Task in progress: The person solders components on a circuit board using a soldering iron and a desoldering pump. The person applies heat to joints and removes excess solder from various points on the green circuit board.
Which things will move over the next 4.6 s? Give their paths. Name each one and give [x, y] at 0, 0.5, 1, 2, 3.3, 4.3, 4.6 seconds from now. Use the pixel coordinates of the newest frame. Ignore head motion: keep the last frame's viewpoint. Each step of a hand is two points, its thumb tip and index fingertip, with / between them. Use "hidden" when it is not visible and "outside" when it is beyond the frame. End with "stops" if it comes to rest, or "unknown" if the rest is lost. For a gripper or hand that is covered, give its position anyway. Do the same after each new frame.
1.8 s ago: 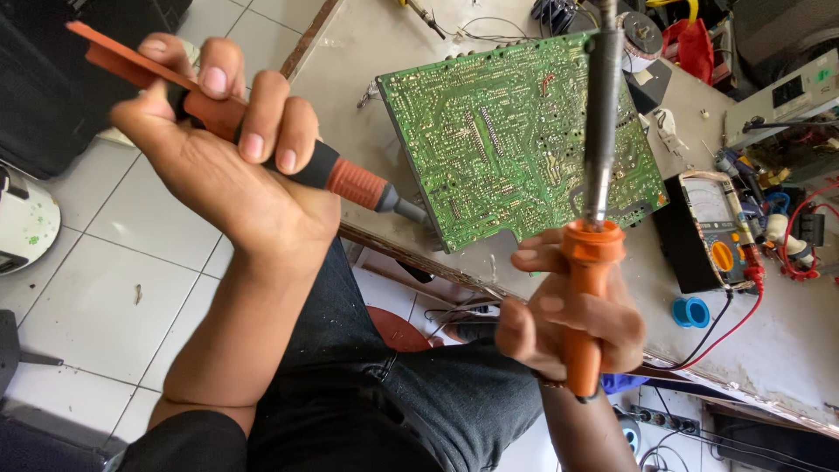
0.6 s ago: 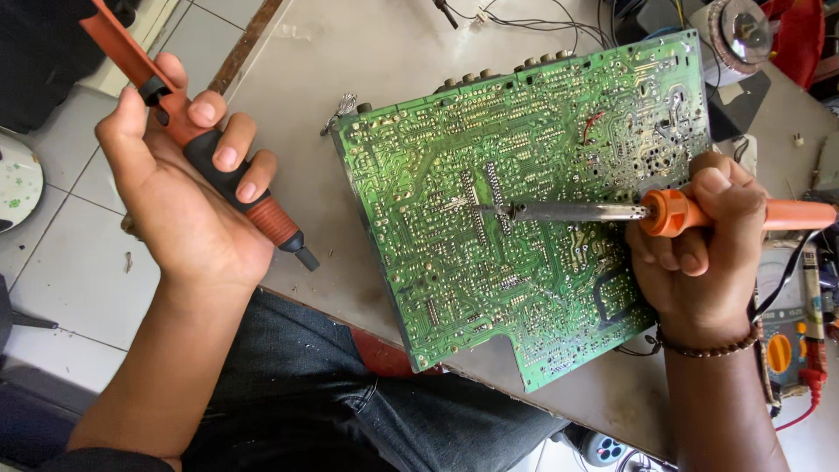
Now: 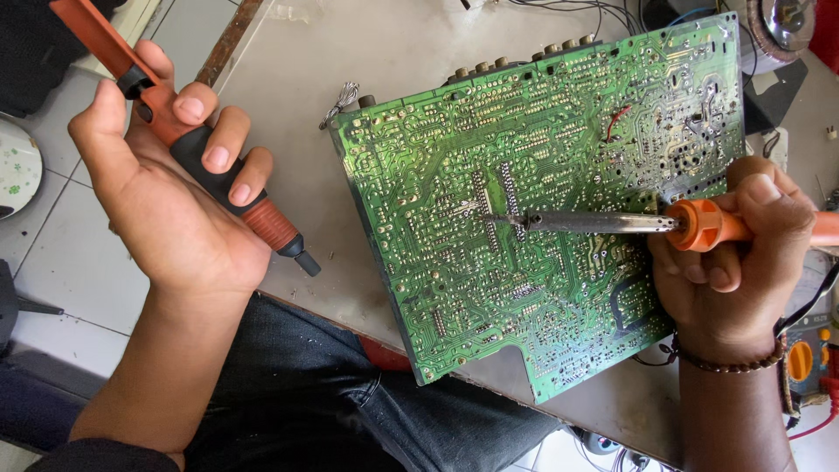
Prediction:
orange and black desoldering pump: [191, 144] [191, 147] [189, 147] [186, 151] [164, 158] outside outside
left hand: [109, 86]/[159, 62] [109, 87]/[159, 60] [108, 87]/[157, 61] [103, 100]/[152, 69] [90, 128]/[132, 135] outside outside
right hand: [753, 184]/[746, 231] [740, 184]/[740, 230] [740, 177]/[728, 204] [742, 181]/[728, 198] [745, 186]/[731, 210] [739, 197]/[737, 249] [737, 196]/[737, 248]

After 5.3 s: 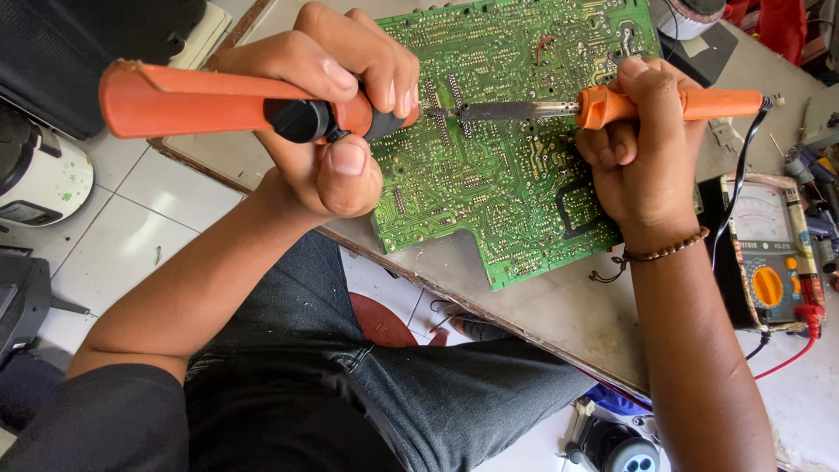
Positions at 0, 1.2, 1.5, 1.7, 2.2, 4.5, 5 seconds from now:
orange and black desoldering pump: [359, 115] [214, 32] [184, 15] [158, 35] [197, 74] [182, 82] [192, 90]
orange-handled soldering iron: [587, 108] [666, 81] [657, 96] [643, 109] [627, 128] hidden [826, 84]
left hand: [349, 142]/[337, 90] [494, 3]/[462, 58] outside outside/[128, 26] outside/[155, 59] [115, 23]/[141, 59] [173, 46]/[162, 56]
right hand: [627, 67]/[641, 120] [722, 54]/[697, 96] [713, 59]/[685, 94] [699, 60]/[669, 98] [672, 81]/[658, 105] unknown

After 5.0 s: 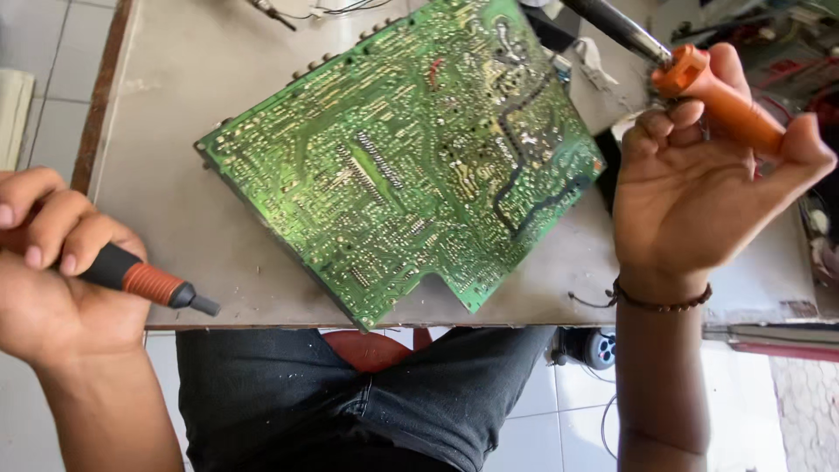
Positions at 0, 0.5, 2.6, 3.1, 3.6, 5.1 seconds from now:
orange and black desoldering pump: [59, 249] [83, 239] hidden hidden hidden [326, 413]
orange-handled soldering iron: [675, 68] [664, 344] [768, 272] [760, 241] [773, 268] [773, 268]
left hand: [7, 211]/outside [38, 199]/[21, 233] unknown
right hand: [806, 121]/[707, 53] [667, 424]/[677, 374] [808, 347]/[785, 328] [789, 314]/[755, 298] [686, 394]/[703, 374] outside/[365, 447]

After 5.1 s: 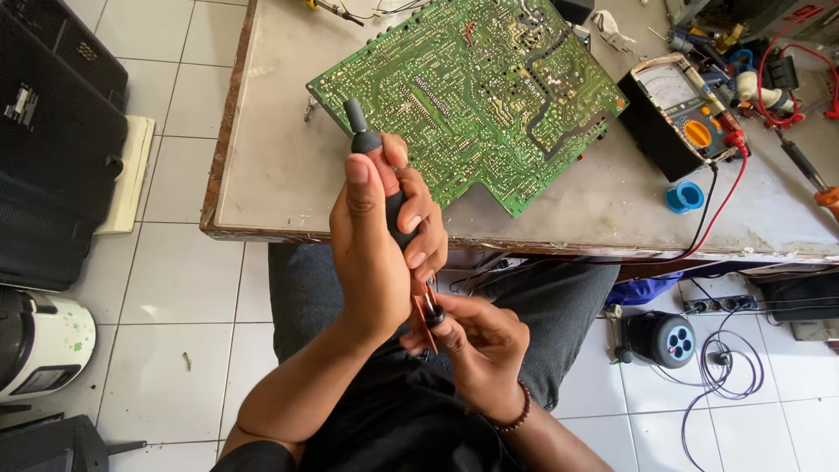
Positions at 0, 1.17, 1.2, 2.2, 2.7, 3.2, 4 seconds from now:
orange and black desoldering pump: [399, 223] [461, 328] [461, 328] [455, 288] [442, 318] [431, 334] [493, 321]
left hand: [358, 163]/[407, 174] [493, 360]/[498, 316] [490, 357]/[495, 313] [475, 305]/[475, 269] [456, 329]/[466, 295] [439, 352]/[450, 318] [492, 331]/[517, 327]
right hand: [436, 327]/[425, 294] [507, 308]/[502, 284] [511, 316]/[511, 294] [517, 347]/[527, 349] [546, 352]/[568, 353] [494, 336]/[501, 329] [563, 325]/[570, 271]

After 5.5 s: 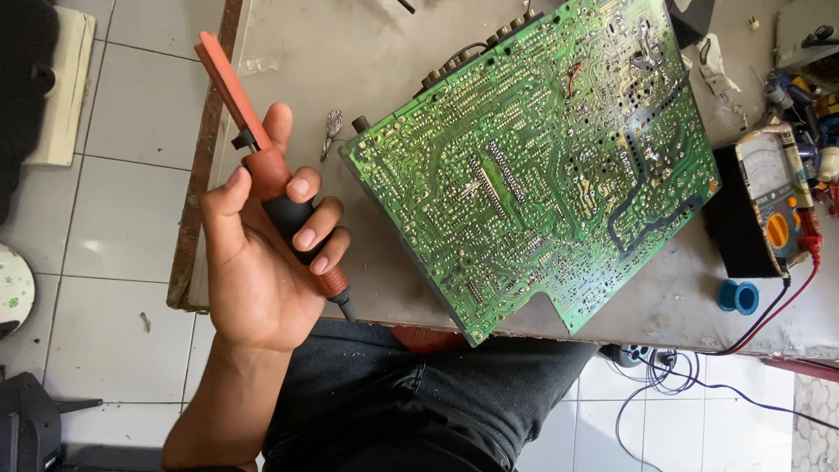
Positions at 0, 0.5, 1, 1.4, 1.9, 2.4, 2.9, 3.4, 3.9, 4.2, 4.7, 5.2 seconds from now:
orange and black desoldering pump: [281, 203] [271, 213] [256, 172] [364, 73] stops
orange-handled soldering iron: hidden hidden outside [682, 75] [650, 101] [633, 153] [550, 241] [574, 190] [626, 178] [609, 186] [607, 188] [601, 189]
small bundle of solder wire: [332, 128] [332, 128] [332, 128] [320, 130] [306, 132] [420, 287] [486, 335] [315, 219] [346, 206] [350, 204] [361, 206] [365, 206]
left hand: [243, 171]/[283, 112] [224, 184]/[250, 146] [264, 215]/[175, 78] [342, 223]/[334, 121] [316, 141]/[313, 117] [459, 304]/[444, 280] [491, 354]/[498, 337] [327, 227]/[334, 185] [377, 210]/[367, 171] [384, 207]/[377, 173] [394, 207]/[391, 173] [395, 209]/[392, 174]

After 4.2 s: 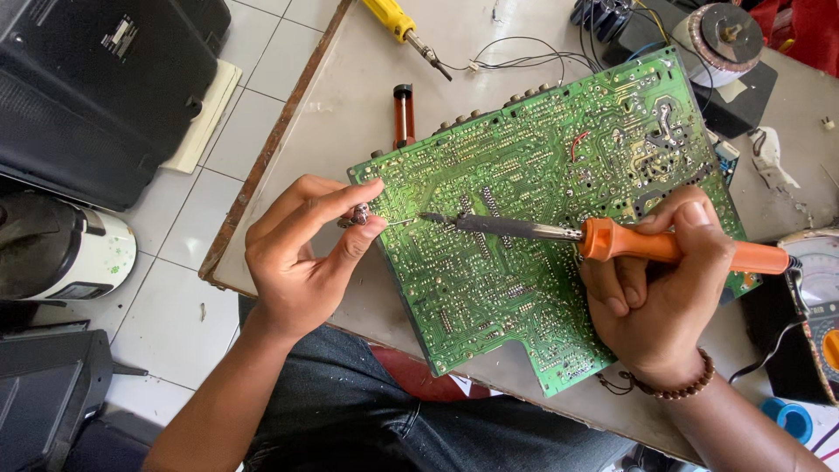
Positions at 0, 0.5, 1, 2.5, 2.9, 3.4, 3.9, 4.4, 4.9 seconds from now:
small bundle of solder wire: [357, 214] [364, 217] [369, 218] [387, 241] [390, 243] [396, 245] [395, 245] [398, 245] [403, 239]
left hand: [376, 216]/[374, 188] [383, 217]/[384, 189] [384, 219]/[386, 191] [392, 240]/[402, 219] [396, 239]/[404, 222] [400, 241]/[409, 225] [396, 232]/[408, 223] [396, 229]/[408, 224] [396, 223]/[412, 220]
right hand: [686, 212]/[653, 238] [682, 215]/[644, 240] [671, 214]/[644, 241] [675, 217]/[645, 245] [674, 217]/[645, 244] [674, 218]/[646, 245] [676, 217]/[647, 244] [675, 220]/[644, 248] [675, 226]/[644, 250]

